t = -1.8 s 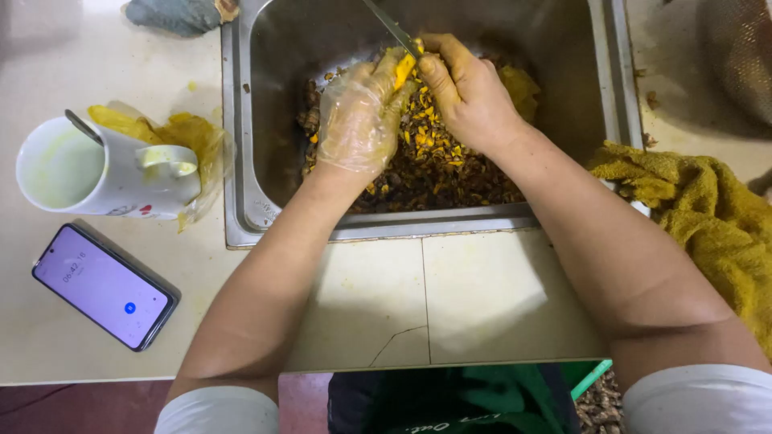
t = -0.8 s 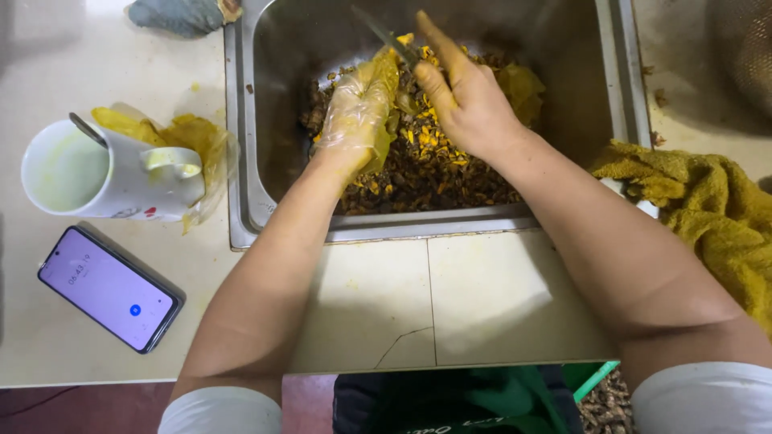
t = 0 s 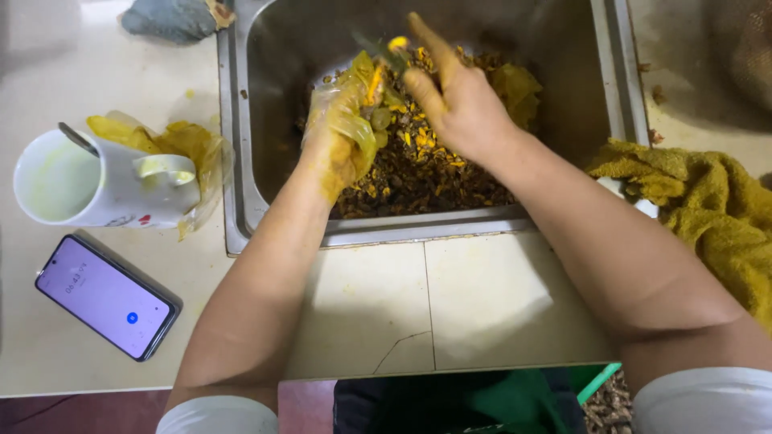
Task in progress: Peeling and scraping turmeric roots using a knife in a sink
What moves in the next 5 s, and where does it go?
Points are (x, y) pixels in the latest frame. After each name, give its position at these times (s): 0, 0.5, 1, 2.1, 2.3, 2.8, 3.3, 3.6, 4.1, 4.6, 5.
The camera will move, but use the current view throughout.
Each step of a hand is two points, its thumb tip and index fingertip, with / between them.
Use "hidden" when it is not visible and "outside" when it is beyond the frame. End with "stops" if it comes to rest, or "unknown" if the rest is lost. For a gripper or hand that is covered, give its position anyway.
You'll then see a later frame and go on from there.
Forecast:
small kitchen knife: (393, 61) (400, 48) (385, 70) (389, 61) (392, 45) (407, 31) (380, 76) (396, 56) (450, 39) (431, 80) (358, 131)
long turmeric root: (379, 77) (399, 70) (378, 71) (381, 76) (383, 77) (370, 70) (366, 66) (373, 76) (393, 89) (390, 94) (335, 93)
left hand: (370, 66)/(376, 71) (388, 69)/(396, 73) (367, 56)/(374, 69) (370, 62)/(375, 73) (369, 64)/(384, 70) (355, 50)/(387, 62) (362, 68)/(384, 52) (357, 55)/(377, 65) (388, 95)/(388, 75) (341, 53)/(342, 61) (308, 45)/(355, 39)
right hand: (407, 72)/(417, 14) (414, 66)/(423, 36) (401, 83)/(406, 20) (405, 80)/(405, 21) (411, 70)/(408, 21) (426, 54)/(425, 27) (399, 96)/(401, 71) (409, 77)/(416, 44) (418, 61)/(420, 45) (403, 92)/(408, 94) (371, 146)/(397, 149)

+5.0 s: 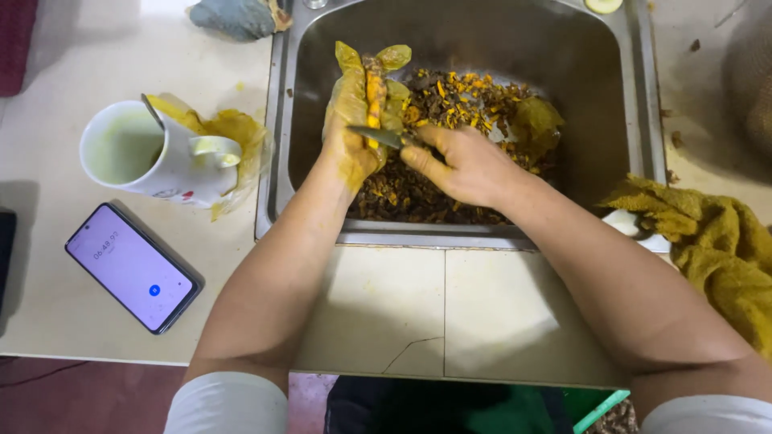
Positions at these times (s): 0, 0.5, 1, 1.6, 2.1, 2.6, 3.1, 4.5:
small kitchen knife: (392, 139) (399, 121) (397, 135) (414, 102) (435, 83) (411, 101) (432, 87) (414, 98)
long turmeric root: (374, 101) (385, 109) (382, 105) (393, 115) (416, 132) (398, 109) (413, 103) (402, 94)
left hand: (358, 55)/(400, 55) (365, 53)/(415, 70) (358, 55)/(404, 67) (393, 74)/(418, 70) (409, 67)/(427, 102) (395, 72)/(411, 67) (411, 87)/(407, 100) (400, 79)/(403, 90)
right hand: (404, 154)/(425, 160) (414, 135)/(441, 141) (408, 148)/(437, 154) (427, 117)/(447, 131) (442, 92)/(462, 116) (430, 114)/(443, 116) (443, 101)/(470, 116) (431, 111)/(449, 126)

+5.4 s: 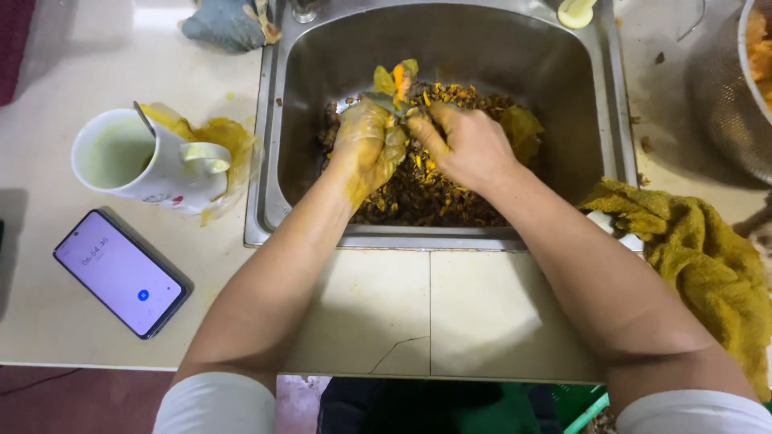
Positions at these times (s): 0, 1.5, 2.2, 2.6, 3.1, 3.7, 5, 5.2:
small kitchen knife: (394, 106) (414, 89) (417, 91) (398, 119) (405, 93) (394, 114) (419, 88) (415, 77)
long turmeric root: (397, 98) (412, 116) (398, 114) (393, 111) (407, 109) (397, 104) (407, 111) (409, 107)
left hand: (399, 98)/(397, 101) (410, 108)/(412, 116) (406, 83)/(406, 97) (389, 101)/(395, 109) (407, 97)/(402, 107) (384, 94)/(397, 114) (402, 86)/(405, 111) (402, 86)/(404, 121)
right hand: (416, 112)/(429, 130) (431, 98)/(440, 139) (431, 101)/(433, 129) (414, 127)/(429, 143) (420, 108)/(447, 134) (409, 125)/(422, 145) (428, 101)/(443, 143) (432, 94)/(448, 144)

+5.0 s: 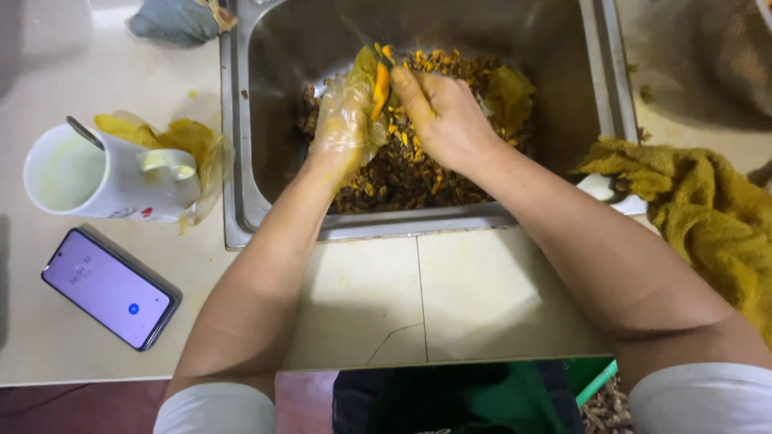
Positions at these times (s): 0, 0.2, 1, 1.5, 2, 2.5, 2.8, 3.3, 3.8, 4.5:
small kitchen knife: (386, 61) (379, 49) (420, 58) (364, 86) (361, 97) (366, 93) (410, 29) (372, 74) (375, 63) (369, 81)
long turmeric root: (380, 88) (381, 84) (380, 113) (355, 86) (351, 80) (358, 78) (384, 83) (379, 69) (388, 73) (370, 81)
left hand: (371, 61)/(377, 88) (369, 61)/(378, 100) (369, 59)/(399, 91) (351, 71)/(367, 81) (349, 60)/(365, 51) (358, 75)/(360, 90) (367, 57)/(392, 82) (369, 77)/(387, 89) (383, 72)/(403, 71) (363, 85)/(371, 98)
right hand: (396, 75)/(421, 119) (399, 67)/(425, 120) (384, 86)/(387, 83) (385, 93)/(390, 45) (378, 106)/(413, 129) (385, 91)/(410, 117) (424, 46)/(433, 75) (387, 84)/(406, 114) (391, 77)/(419, 111) (391, 84)/(408, 120)

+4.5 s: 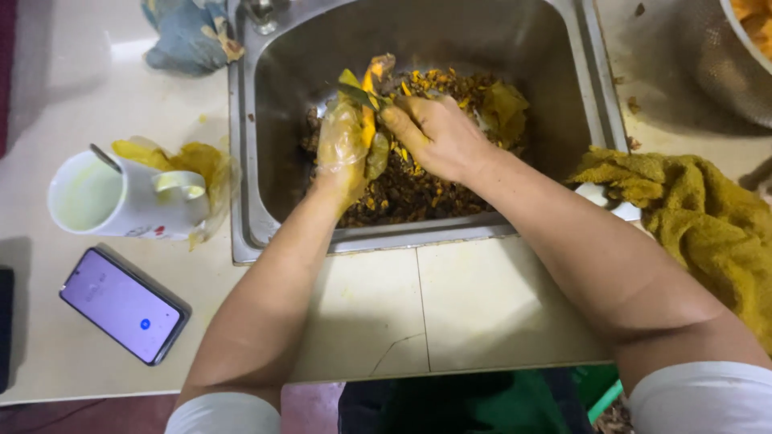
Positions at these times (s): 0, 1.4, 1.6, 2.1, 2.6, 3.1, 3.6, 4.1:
small kitchen knife: (368, 99) (378, 91) (379, 88) (370, 82) (398, 62) (399, 61) (391, 73) (403, 57)
long turmeric root: (370, 99) (379, 96) (379, 98) (378, 96) (381, 101) (387, 105) (382, 111) (392, 103)
left hand: (363, 102)/(371, 114) (367, 78)/(393, 86) (365, 78)/(397, 73) (367, 80)/(387, 76) (361, 74)/(391, 100) (371, 76)/(398, 91) (374, 92)/(386, 100) (374, 77)/(381, 120)
right hand: (388, 101)/(406, 135) (391, 106)/(417, 137) (392, 102)/(428, 139) (387, 96)/(424, 115) (413, 73)/(410, 125) (412, 76)/(423, 141) (408, 77)/(412, 137) (413, 75)/(432, 121)

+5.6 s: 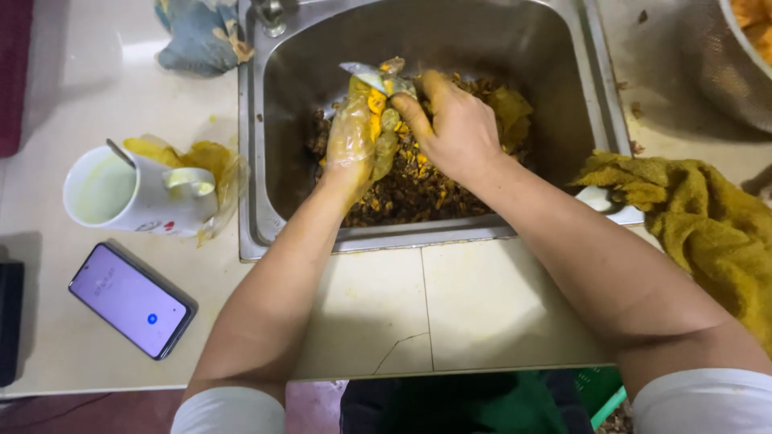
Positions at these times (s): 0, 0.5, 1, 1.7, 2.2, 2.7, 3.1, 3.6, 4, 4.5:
small kitchen knife: (381, 82) (396, 63) (410, 76) (418, 59) (385, 91) (391, 83) (423, 50) (387, 82) (408, 76) (384, 90)
long turmeric root: (378, 102) (399, 100) (396, 96) (415, 105) (380, 102) (382, 109) (400, 110) (390, 111) (382, 104) (383, 116)
left hand: (370, 80)/(393, 70) (383, 80)/(408, 106) (376, 92)/(392, 127) (410, 113)/(410, 124) (371, 85)/(382, 111) (378, 96)/(382, 131) (398, 93)/(415, 87) (388, 95)/(390, 113) (358, 74)/(401, 99) (385, 104)/(387, 133)
right hand: (400, 99)/(427, 104) (410, 86)/(415, 62) (414, 83)/(403, 54) (427, 72)/(420, 87) (401, 103)/(416, 39) (403, 99)/(413, 57) (430, 60)/(430, 84) (402, 98)/(411, 73) (419, 83)/(420, 42) (399, 106)/(407, 64)

